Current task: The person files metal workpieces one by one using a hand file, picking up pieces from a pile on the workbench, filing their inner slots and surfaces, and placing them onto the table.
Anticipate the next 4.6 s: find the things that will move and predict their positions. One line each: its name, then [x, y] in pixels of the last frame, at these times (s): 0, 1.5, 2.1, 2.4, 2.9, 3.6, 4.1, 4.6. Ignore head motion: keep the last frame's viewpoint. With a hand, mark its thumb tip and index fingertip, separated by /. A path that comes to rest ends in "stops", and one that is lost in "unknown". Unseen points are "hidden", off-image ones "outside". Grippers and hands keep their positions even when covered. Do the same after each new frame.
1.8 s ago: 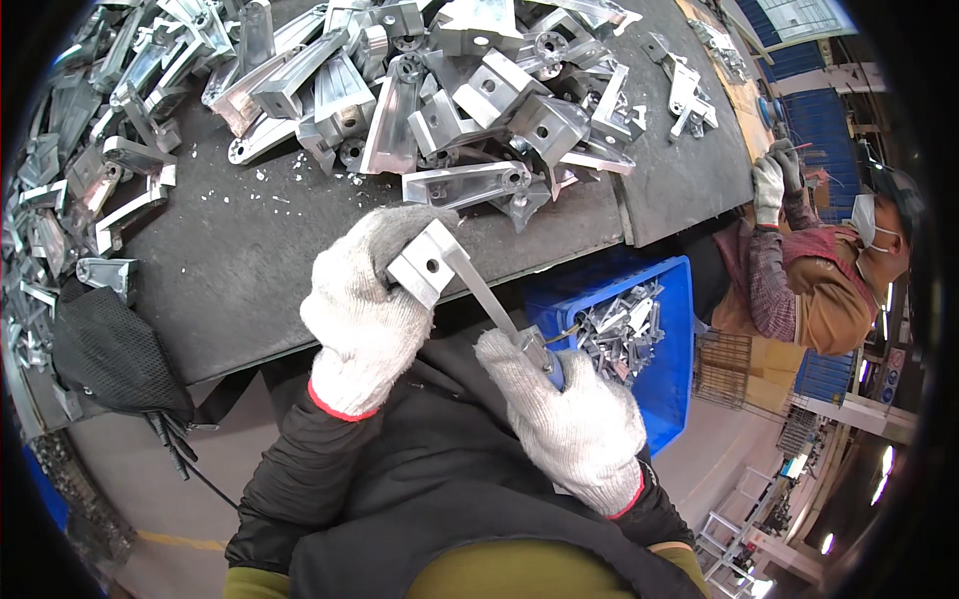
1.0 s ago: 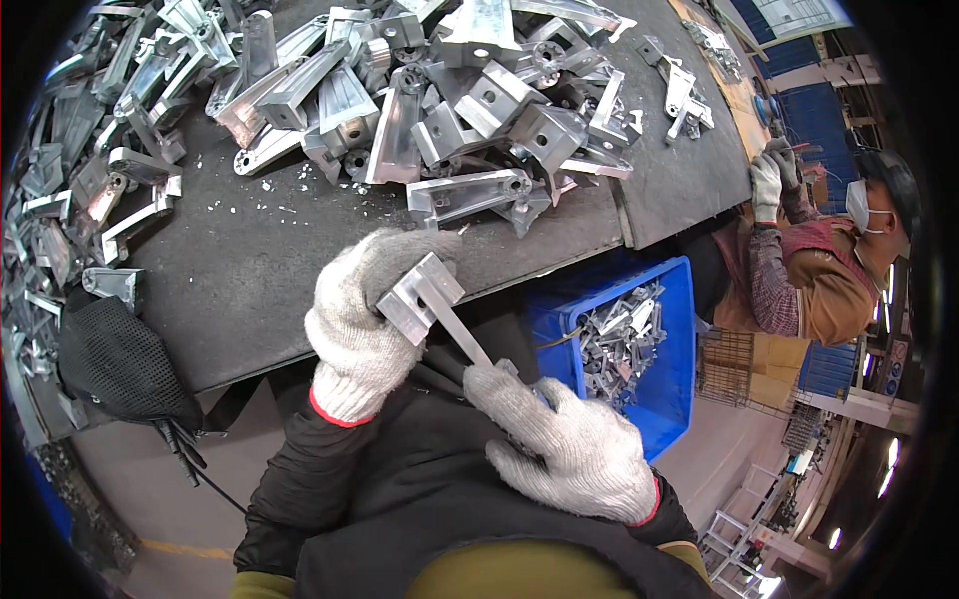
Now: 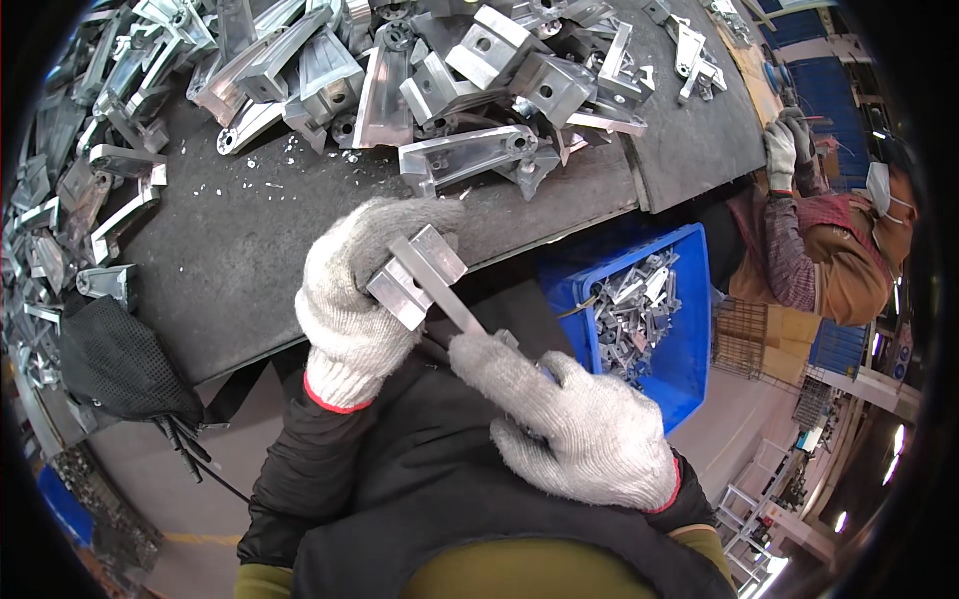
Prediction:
hand file with blue handle: [472, 329] [473, 340] [459, 364] [453, 376] [483, 352] [517, 295] stops
silver metal bracket: [415, 277] [412, 285] [410, 291] [412, 287] [416, 274] [432, 257] [433, 255] [423, 258]
left hand: [438, 281]/[425, 217] [428, 273]/[415, 223] [432, 278]/[421, 233] [430, 276]/[425, 223] [440, 268]/[438, 218] [455, 234]/[453, 205] [456, 238]/[445, 202] [432, 243]/[426, 203]
right hand: [503, 437]/[461, 355] [508, 433]/[453, 364] [512, 467]/[458, 373] [510, 479]/[453, 389] [519, 462]/[467, 387] [553, 377]/[488, 314] [553, 384]/[485, 319] [551, 382]/[498, 315]

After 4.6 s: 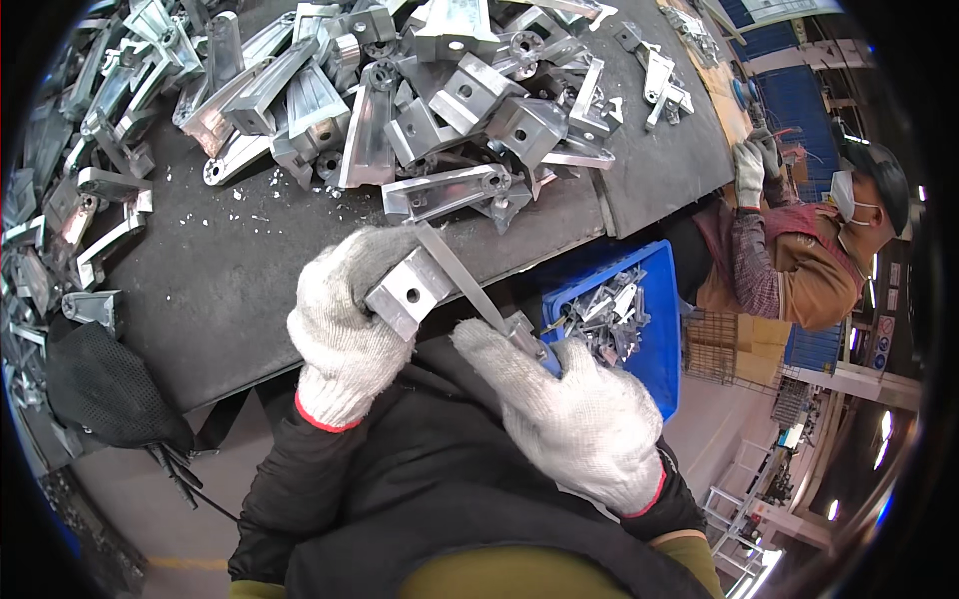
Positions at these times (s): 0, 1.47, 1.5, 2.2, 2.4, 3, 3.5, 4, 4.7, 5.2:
hand file with blue handle: [499, 325] [535, 331] [538, 329] [566, 349] [555, 312] [515, 312] [463, 321] [468, 311] [440, 349] [432, 353]
silver metal bracket: [409, 292] [365, 306] [377, 309] [648, 84] [667, 70] [675, 75] stops
silver metal bracket: [444, 193] [444, 193] [444, 193] [444, 193] [444, 193] [444, 193] [326, 251] [283, 237] [369, 301] [374, 306]
left hand: [415, 275]/[408, 237] [381, 278]/[369, 238] [394, 278]/[383, 238] [663, 108]/[625, 75] [672, 100]/[648, 73] outside [313, 298]/[311, 215] [334, 276]/[301, 202] [427, 309]/[401, 260] [425, 308]/[402, 266]
right hand: [528, 401]/[477, 341] [544, 461]/[520, 343] [543, 457]/[521, 342] [561, 416]/[559, 324] [569, 399]/[552, 312] [529, 408]/[520, 305] [476, 420]/[462, 298] [477, 419]/[473, 299] [476, 440]/[449, 353] [486, 422]/[437, 368]

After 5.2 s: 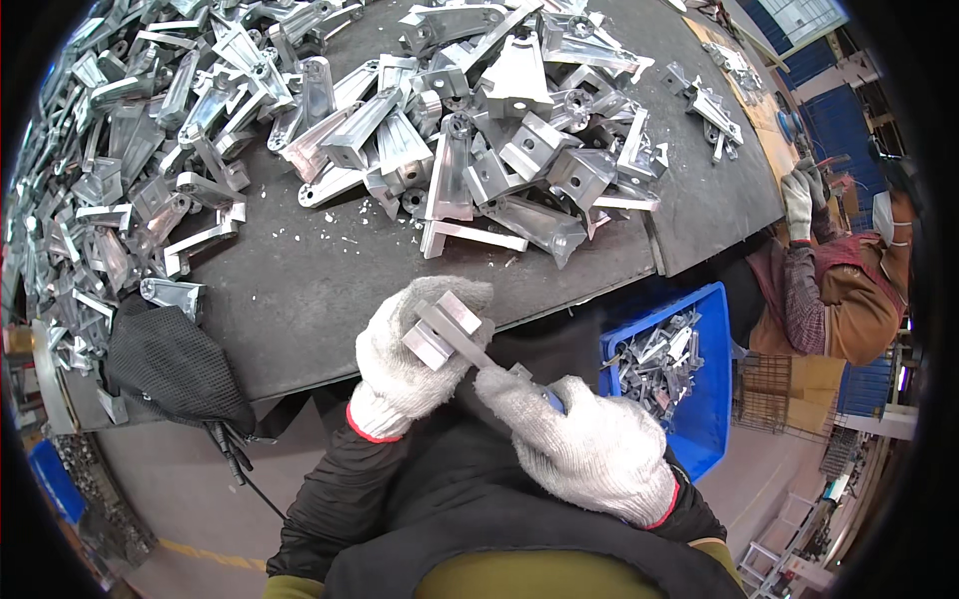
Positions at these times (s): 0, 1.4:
hand file with blue handle: [491, 370] [529, 347]
right hand: [534, 438]/[494, 382] [564, 410]/[516, 361]

